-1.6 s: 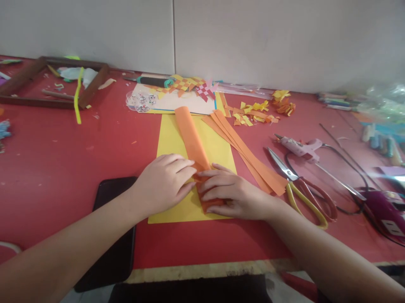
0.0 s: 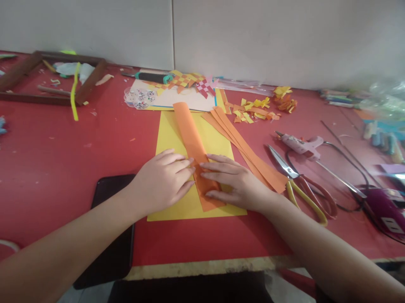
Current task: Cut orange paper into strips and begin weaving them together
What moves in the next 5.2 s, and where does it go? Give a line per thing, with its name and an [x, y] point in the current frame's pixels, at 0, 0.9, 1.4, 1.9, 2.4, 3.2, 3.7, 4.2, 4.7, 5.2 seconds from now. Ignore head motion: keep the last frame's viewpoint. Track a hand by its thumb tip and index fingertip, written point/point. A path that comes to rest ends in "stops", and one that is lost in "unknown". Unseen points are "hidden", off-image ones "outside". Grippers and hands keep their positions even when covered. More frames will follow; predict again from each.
wide folded orange paper strip: [196, 154] [196, 155] [197, 155] [197, 154] [197, 153] [196, 154] [204, 175] [205, 178] stops
yellow paper sheet: [196, 162] [196, 162] [196, 162] [196, 162] [196, 162] [196, 164] [202, 187] stops
left hand: [194, 178]/[195, 169] [202, 187]/[195, 182] [200, 185]/[196, 179] [200, 185]/[205, 161] [199, 185]/[203, 164] [202, 188]/[201, 174] [205, 216]/[204, 200] [203, 198]/[206, 199] [206, 192]/[204, 187] [205, 192]/[204, 177]
right hand: [208, 193]/[200, 176] [207, 192]/[199, 177] [207, 192]/[199, 177] [217, 175]/[208, 163] [233, 177]/[225, 186] [213, 171]/[206, 166] [212, 176]/[201, 164] [213, 177]/[201, 165] [213, 178]/[200, 166] [195, 144]/[183, 135]

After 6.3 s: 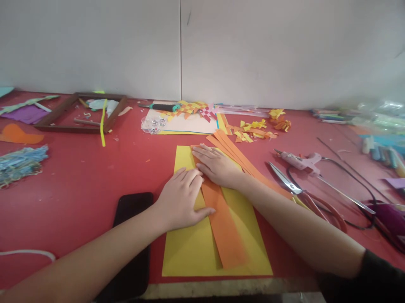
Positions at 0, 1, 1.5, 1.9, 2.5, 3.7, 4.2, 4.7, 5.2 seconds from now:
left hand: [215, 210]/[203, 183] [211, 194]/[201, 158] [212, 195]/[200, 159] [212, 195]/[202, 159] [212, 195]/[201, 160] [211, 195]/[202, 160] [211, 196]/[202, 159] [211, 195]/[202, 157] [209, 193]/[197, 157]
right hand: [198, 165]/[191, 153] [211, 173]/[203, 164] [226, 196]/[219, 193] [224, 191]/[216, 182] [264, 275]/[248, 280] [220, 164]/[213, 163] [222, 178]/[215, 178] [212, 152]/[213, 157] [210, 159]/[205, 148]

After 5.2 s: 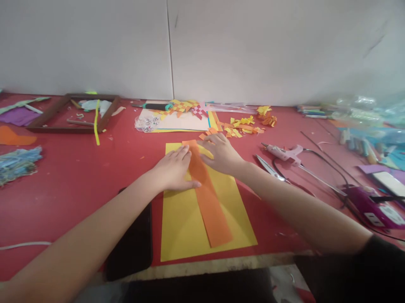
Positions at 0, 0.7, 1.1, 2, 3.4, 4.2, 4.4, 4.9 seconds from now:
wide folded orange paper strip: [204, 189] [197, 178] [197, 179] [195, 184] [202, 188] [204, 196] [215, 212] [221, 225]
yellow paper sheet: [202, 194] [194, 186] [196, 186] [194, 188] [199, 196] stops
left hand: [202, 185]/[190, 153] [199, 181]/[195, 156] [198, 185]/[194, 156] [196, 190]/[193, 159] [183, 160]/[175, 143] [184, 159]/[183, 139] [188, 159]/[184, 142] [199, 173]/[196, 162]
right hand: [202, 154]/[197, 144] [205, 215]/[195, 193] [208, 201]/[201, 184] [201, 158]/[194, 157] [191, 170]/[191, 159] [198, 180]/[194, 165] [200, 168]/[201, 160] [206, 164]/[207, 166]

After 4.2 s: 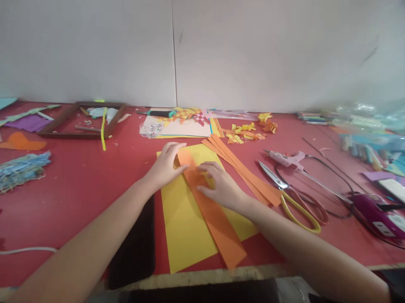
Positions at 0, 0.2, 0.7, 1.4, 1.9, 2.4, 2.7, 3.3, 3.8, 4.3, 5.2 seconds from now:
wide folded orange paper strip: [207, 202] [218, 218] [225, 232] [228, 237] [224, 234] [196, 181] [202, 181] [175, 160] [176, 148] [175, 142] [162, 140]
left hand: [187, 164]/[186, 145] [191, 165]/[187, 148] [201, 179]/[198, 168] [206, 178]/[204, 180] [204, 170]/[202, 173] unknown
right hand: [200, 186]/[196, 170] [202, 174]/[203, 166] [209, 169]/[210, 172] [206, 177]/[207, 177] [207, 174]/[209, 176] [205, 178]/[207, 179] [207, 170]/[208, 174] [207, 178]/[208, 179] [206, 168]/[210, 161] [220, 160]/[225, 159] [215, 161]/[217, 158]

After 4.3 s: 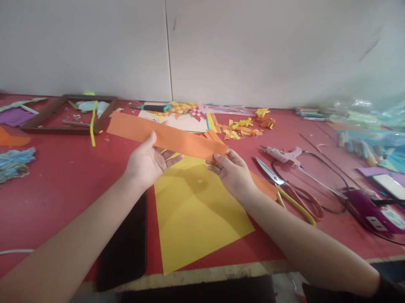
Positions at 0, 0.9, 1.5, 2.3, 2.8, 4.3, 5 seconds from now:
wide folded orange paper strip: [168, 137] [154, 135] [192, 170] stops
left hand: [157, 130]/[167, 126] [161, 133]/[163, 137] [186, 177]/[183, 155] [193, 191]/[194, 174] [196, 194]/[192, 174] [198, 197]/[203, 178] [199, 197]/[201, 180]
right hand: [215, 155]/[220, 154] [210, 156]/[213, 154] [206, 188]/[204, 180] [203, 206]/[195, 194] [203, 206]/[196, 191] [203, 207]/[197, 195] [215, 185]/[206, 187]

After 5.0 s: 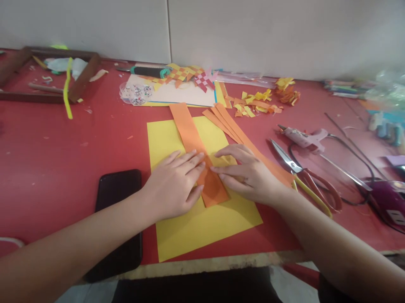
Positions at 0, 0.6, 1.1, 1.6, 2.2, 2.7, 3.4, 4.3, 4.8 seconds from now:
wide folded orange paper strip: [197, 153] [196, 152] [198, 169] [201, 165] [202, 158] [196, 171] [207, 166] [213, 206] [218, 197]
yellow paper sheet: [196, 180] [196, 180] [197, 194] [199, 191] [202, 181] [203, 192] stops
left hand: [202, 183]/[205, 164] [200, 184]/[203, 164] [206, 194]/[204, 167] [211, 200]/[198, 142] [205, 186]/[190, 135] [208, 194]/[195, 143] [179, 134]/[161, 118] [201, 174]/[184, 122] [202, 170]/[196, 136]
right hand: [222, 171]/[210, 172] [243, 202]/[231, 214] [225, 186]/[209, 181] [206, 175]/[208, 159] [219, 173]/[218, 160] [221, 178]/[226, 178] [220, 172]/[224, 169] [240, 149]/[239, 148] [232, 165]/[231, 169]

